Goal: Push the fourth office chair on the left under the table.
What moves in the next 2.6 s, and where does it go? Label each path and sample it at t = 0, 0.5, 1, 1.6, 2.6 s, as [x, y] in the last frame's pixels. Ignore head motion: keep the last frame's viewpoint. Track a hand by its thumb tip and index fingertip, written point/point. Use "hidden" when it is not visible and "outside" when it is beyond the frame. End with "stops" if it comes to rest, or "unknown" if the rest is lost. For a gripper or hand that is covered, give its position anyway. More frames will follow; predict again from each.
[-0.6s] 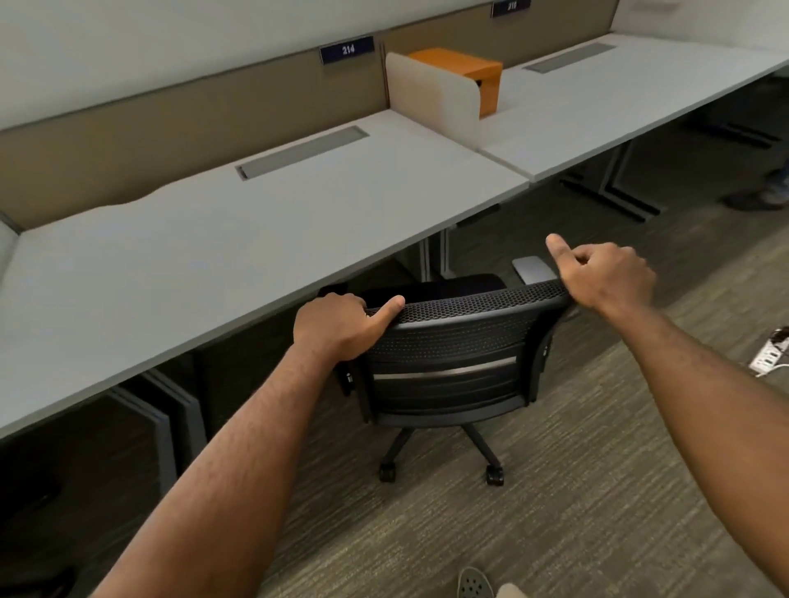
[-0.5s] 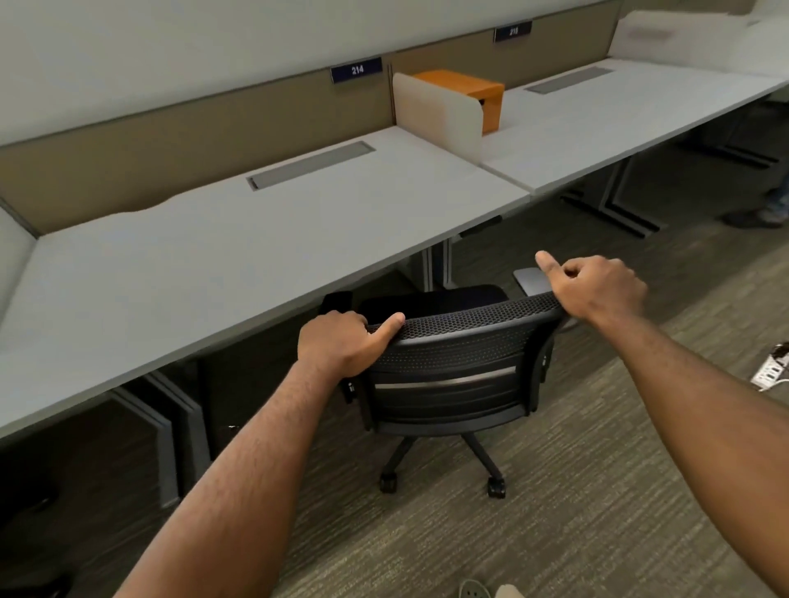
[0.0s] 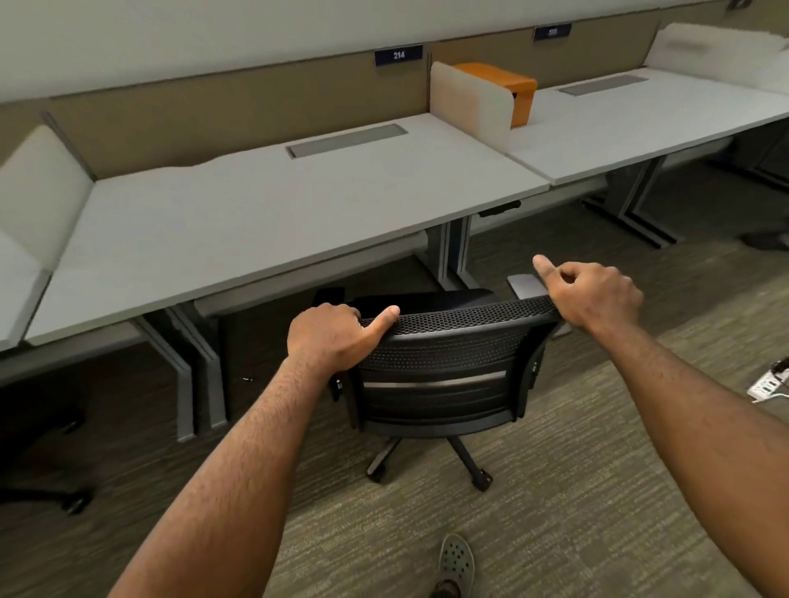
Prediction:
black mesh-back office chair: [436, 375] [381, 415] [336, 358] [316, 288] [303, 276]
left hand: [394, 311]/[355, 330] [311, 332]/[272, 300] [265, 273]/[230, 255] [249, 227]/[216, 217] [220, 210]/[193, 202]
right hand: [539, 256]/[551, 273] [460, 266]/[477, 236] [390, 230]/[407, 207] [350, 193]/[366, 182] [333, 174]/[354, 164]

